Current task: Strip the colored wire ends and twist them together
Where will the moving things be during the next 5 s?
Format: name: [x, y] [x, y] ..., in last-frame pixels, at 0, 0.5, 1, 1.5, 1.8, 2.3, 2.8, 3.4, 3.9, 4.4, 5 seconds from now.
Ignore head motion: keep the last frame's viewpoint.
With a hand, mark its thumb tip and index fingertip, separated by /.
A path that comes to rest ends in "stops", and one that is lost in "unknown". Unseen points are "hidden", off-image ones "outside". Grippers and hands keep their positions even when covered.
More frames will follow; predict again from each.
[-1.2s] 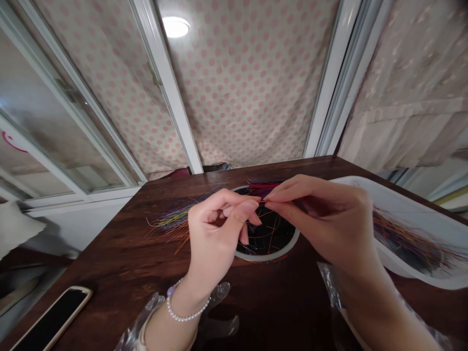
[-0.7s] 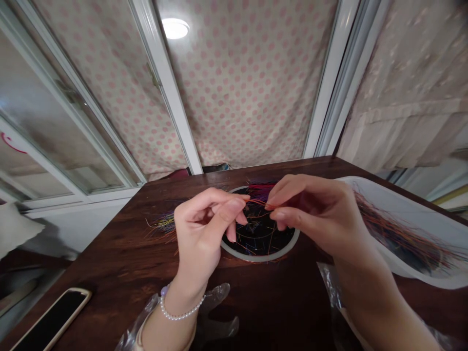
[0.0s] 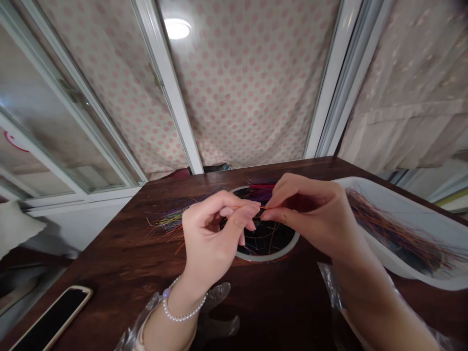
thin orange wire: [262, 207] [261, 207] [262, 210] [262, 203] [258, 202] [263, 197] [263, 196] [259, 200] [265, 211] [266, 223] [261, 213]
left hand: [252, 202]/[261, 216] [258, 204]/[262, 220] [254, 205]/[261, 218] [251, 201]/[263, 201] [245, 199]/[263, 192] [248, 196]/[266, 193] [247, 193]/[263, 192] [248, 189]/[265, 202] [255, 202]/[273, 210] [263, 213]/[270, 232] [248, 203]/[262, 223]
right hand: [255, 215]/[269, 215] [256, 206]/[263, 215] [264, 207]/[270, 203] [270, 206]/[277, 201] [263, 210]/[272, 206] [268, 198]/[270, 198] [268, 200]/[270, 201] [268, 205]/[267, 207] [265, 215]/[272, 220] [267, 229]/[273, 235] [271, 212]/[261, 225]

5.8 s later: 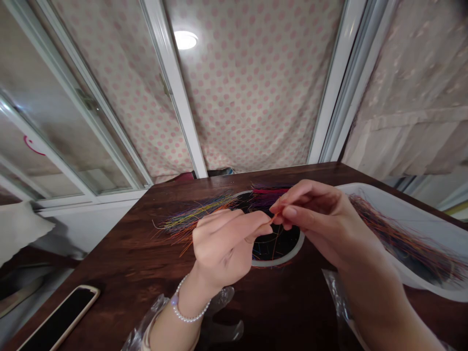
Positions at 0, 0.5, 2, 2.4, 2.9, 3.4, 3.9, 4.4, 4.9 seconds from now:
thin orange wire: [273, 219] [270, 214] [266, 225] [270, 218] [280, 230] [274, 215] [257, 211] [257, 207] [256, 220]
left hand: [262, 218]/[274, 222] [261, 211]/[277, 228] [258, 212]/[270, 228] [260, 218]/[272, 235] [261, 229]/[283, 240] [262, 216]/[278, 240] [240, 192]/[253, 214] [241, 194]/[252, 212] [249, 203]/[259, 221]
right hand: [277, 210]/[286, 206] [276, 211]/[292, 205] [266, 235]/[272, 226] [283, 209]/[279, 214] [291, 211]/[307, 205] [290, 209]/[317, 212] [273, 227]/[287, 258] [269, 208]/[269, 219] [263, 245]/[262, 238]

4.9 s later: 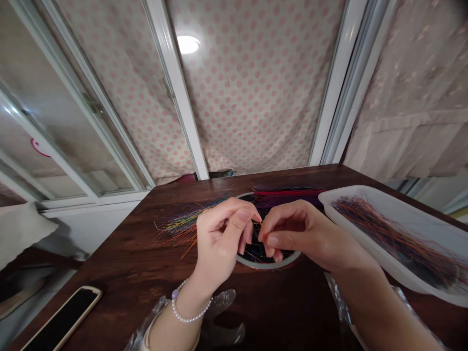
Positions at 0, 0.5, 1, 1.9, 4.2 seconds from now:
thin orange wire: [257, 222] [258, 210] [257, 205] [251, 212] hidden
left hand: [251, 206]/[261, 224] [245, 202]/[257, 220] [249, 198]/[260, 220] [256, 198]/[262, 199] unknown
right hand: [265, 247]/[264, 240] [260, 224]/[264, 226] [262, 213]/[267, 215] [253, 218]/[256, 224] unknown

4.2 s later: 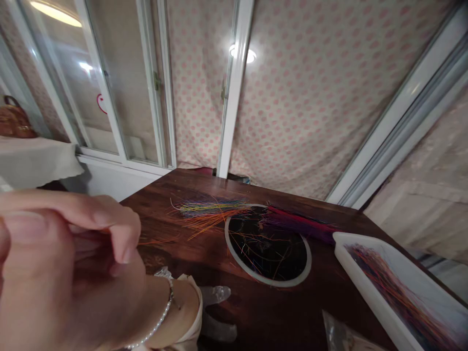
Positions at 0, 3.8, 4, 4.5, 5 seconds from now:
thin orange wire: hidden [191, 166] [218, 160] [289, 185] [304, 194]
thin orange wire: hidden [249, 215] [266, 202] [300, 194] [309, 194]

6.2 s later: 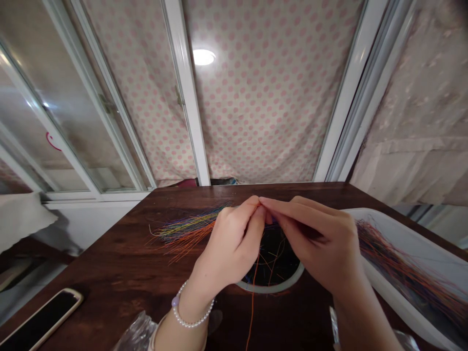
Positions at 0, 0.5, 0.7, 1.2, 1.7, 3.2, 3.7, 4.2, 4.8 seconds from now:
thin orange wire: [259, 244] [258, 249] [258, 252] [258, 256] [255, 257] [265, 205] [259, 204] [264, 205] [266, 207]
left hand: [263, 207]/[264, 235] [259, 208]/[261, 236] [260, 207]/[261, 236] [259, 207]/[260, 231] [257, 207]/[261, 228] [258, 202]/[267, 202] [256, 201]/[270, 204] [258, 204]/[261, 197] [253, 198]/[257, 204]
right hand: [277, 211]/[255, 202] [276, 211]/[253, 204] [274, 210]/[253, 203] [269, 212]/[251, 202] [268, 213]/[250, 203] [274, 209]/[265, 215] [255, 208]/[248, 203] [267, 209]/[259, 204] [274, 214]/[269, 210]

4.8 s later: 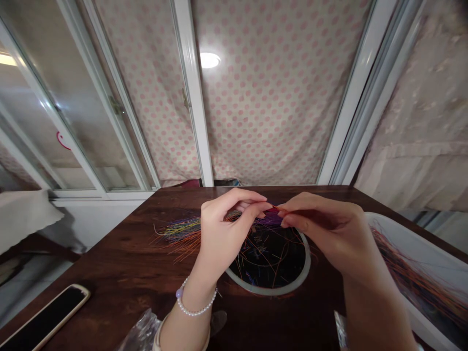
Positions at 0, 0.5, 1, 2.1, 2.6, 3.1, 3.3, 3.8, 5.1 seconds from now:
thin orange wire: [275, 208] [288, 217] [291, 223] [275, 202] [269, 201] [270, 200] [267, 199] [253, 199] [210, 214]
left hand: [262, 199]/[266, 205] [271, 218]/[285, 221] [283, 226]/[293, 233] [271, 220]/[284, 226] [272, 218]/[282, 219] [274, 210]/[283, 213] [274, 209]/[279, 216] [250, 198]/[258, 199] [210, 208]/[205, 205]
right hand: [282, 215]/[278, 211] [316, 206]/[295, 211] [304, 199]/[286, 201] [282, 204]/[272, 198] [282, 205]/[267, 202] [282, 208]/[265, 197] [287, 208]/[265, 197] [287, 205]/[271, 204] [237, 242]/[235, 233]

